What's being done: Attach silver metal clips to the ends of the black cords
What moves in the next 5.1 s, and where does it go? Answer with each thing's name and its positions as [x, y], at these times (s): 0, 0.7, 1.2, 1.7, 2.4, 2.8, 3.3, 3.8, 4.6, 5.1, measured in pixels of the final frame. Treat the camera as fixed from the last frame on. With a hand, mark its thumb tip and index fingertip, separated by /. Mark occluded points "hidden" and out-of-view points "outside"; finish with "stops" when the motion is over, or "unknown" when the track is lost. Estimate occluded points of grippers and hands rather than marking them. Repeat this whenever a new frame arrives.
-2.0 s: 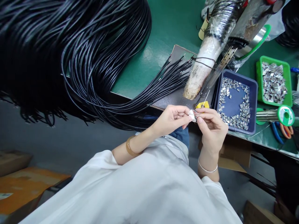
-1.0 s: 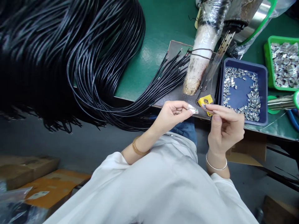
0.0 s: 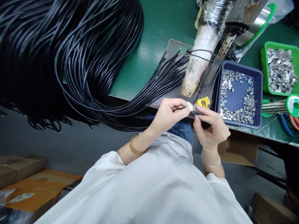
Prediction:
black cord: [179, 108] [180, 107] [180, 107] [180, 108] [179, 108] [178, 107] [179, 108] [179, 107] [181, 119] [179, 136]
silver metal clip: [194, 108] [194, 106] [194, 105] [194, 107] [196, 105] [194, 104] [195, 105] [195, 105] [200, 120] [193, 138]
left hand: [194, 110]/[193, 110] [194, 108]/[193, 107] [193, 107]/[192, 108] [193, 108]/[193, 109] [192, 108]/[195, 108] [192, 105]/[193, 107] [192, 107]/[194, 108] [192, 108]/[193, 109] [194, 123]/[197, 124] [188, 140]/[190, 140]
right hand: [194, 116]/[196, 118] [197, 110]/[198, 111] [197, 112]/[198, 114] [195, 113]/[197, 115] [197, 110]/[196, 110] [196, 109]/[196, 108] [197, 110]/[198, 111] [196, 110]/[197, 110] [231, 109]/[242, 98] [202, 112]/[207, 115]

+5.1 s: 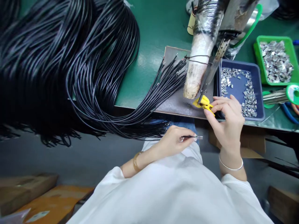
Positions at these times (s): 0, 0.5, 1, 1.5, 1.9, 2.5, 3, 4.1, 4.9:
black cord: [186, 137] [154, 121] [187, 141] [182, 116] [184, 112] [184, 109] [183, 110] [184, 112] [186, 111]
silver metal clip: [200, 138] [169, 117] [215, 146] [199, 113] [200, 107] [198, 106] [198, 106] [198, 108] [201, 106]
left hand: [195, 140]/[198, 140] [166, 120]/[166, 118] [205, 148]/[207, 147] [196, 116]/[194, 117] [197, 110]/[196, 111] [198, 107]/[196, 109] [197, 108]/[196, 109] [197, 110]/[197, 113] [198, 110]/[199, 110]
right hand: [206, 111]/[211, 114] [213, 114]/[217, 118] [230, 106]/[231, 103] [241, 113]/[238, 115] [204, 114]/[205, 115] [201, 112]/[203, 114] [201, 113]/[204, 115] [202, 113]/[203, 114] [203, 113]/[207, 115]

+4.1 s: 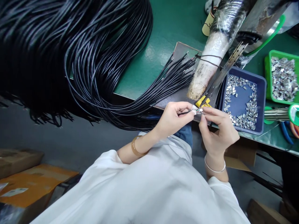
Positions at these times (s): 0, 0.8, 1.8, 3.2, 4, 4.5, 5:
right hand: [202, 116]/[203, 117] [203, 117]/[207, 119] [202, 116]/[205, 118] [199, 119]/[199, 118] [204, 115]/[208, 115] [201, 112]/[203, 111] [201, 115]/[203, 116]

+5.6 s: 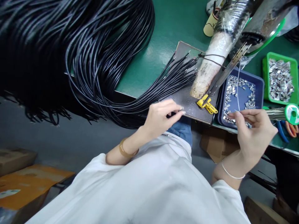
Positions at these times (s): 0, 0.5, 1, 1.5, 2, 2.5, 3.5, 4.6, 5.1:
black cord: hidden [151, 51] [185, 113] [187, 116] [189, 120] [190, 116] [185, 113] [187, 107] [187, 108]
silver metal clip: hidden hidden [214, 116] [203, 113] [206, 122] [203, 114] [199, 112] [202, 107] [202, 107]
thin solder wire: [238, 90] [241, 81] hidden hidden hidden hidden hidden hidden hidden
left hand: [184, 112]/[183, 110] [174, 79]/[171, 79] [198, 117]/[199, 116] [203, 118]/[199, 117] [205, 125]/[204, 126] [199, 119]/[199, 120] [199, 113]/[198, 114] [199, 107]/[198, 111] [200, 109]/[200, 111]
right hand: [234, 113]/[241, 113] [229, 107]/[234, 108] [222, 116]/[228, 120] [204, 115]/[204, 113] [205, 119]/[203, 121] [202, 117]/[203, 116] [212, 117]/[212, 116] [202, 113]/[204, 114] [202, 112]/[204, 111]

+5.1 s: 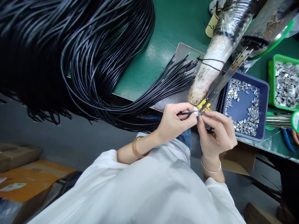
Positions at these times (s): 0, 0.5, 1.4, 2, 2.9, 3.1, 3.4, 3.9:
black cord: [185, 113] [184, 115] [184, 114] [183, 121] [182, 122] [180, 121] [181, 119] [184, 115]
silver metal clip: [200, 113] [200, 115] [200, 113] [201, 121] [196, 118] [195, 119] [200, 116] [201, 113]
left hand: [197, 115]/[197, 117] [198, 116]/[195, 118] [198, 115]/[199, 117] [197, 125]/[190, 125] [193, 123]/[194, 122] [195, 124]/[194, 124] [196, 119]/[197, 119] [198, 114]/[198, 116]
right hand: [200, 118]/[201, 118] [200, 120]/[203, 123] [199, 118]/[201, 120] [203, 121]/[205, 124] [195, 122]/[195, 120] [196, 122]/[195, 121] [221, 125]/[232, 120] [201, 117]/[203, 119]

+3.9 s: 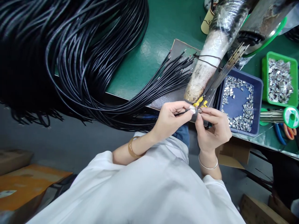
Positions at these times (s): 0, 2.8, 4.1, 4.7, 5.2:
black cord: hidden [137, 93] [180, 119] stops
silver metal clip: hidden hidden hidden [229, 113] [196, 120]
thin solder wire: hidden hidden hidden [240, 90] [209, 100]
left hand: [195, 112]/[195, 114] [153, 93]/[153, 93] [194, 121]/[194, 120] [194, 122]/[192, 122] [201, 127]/[193, 130]

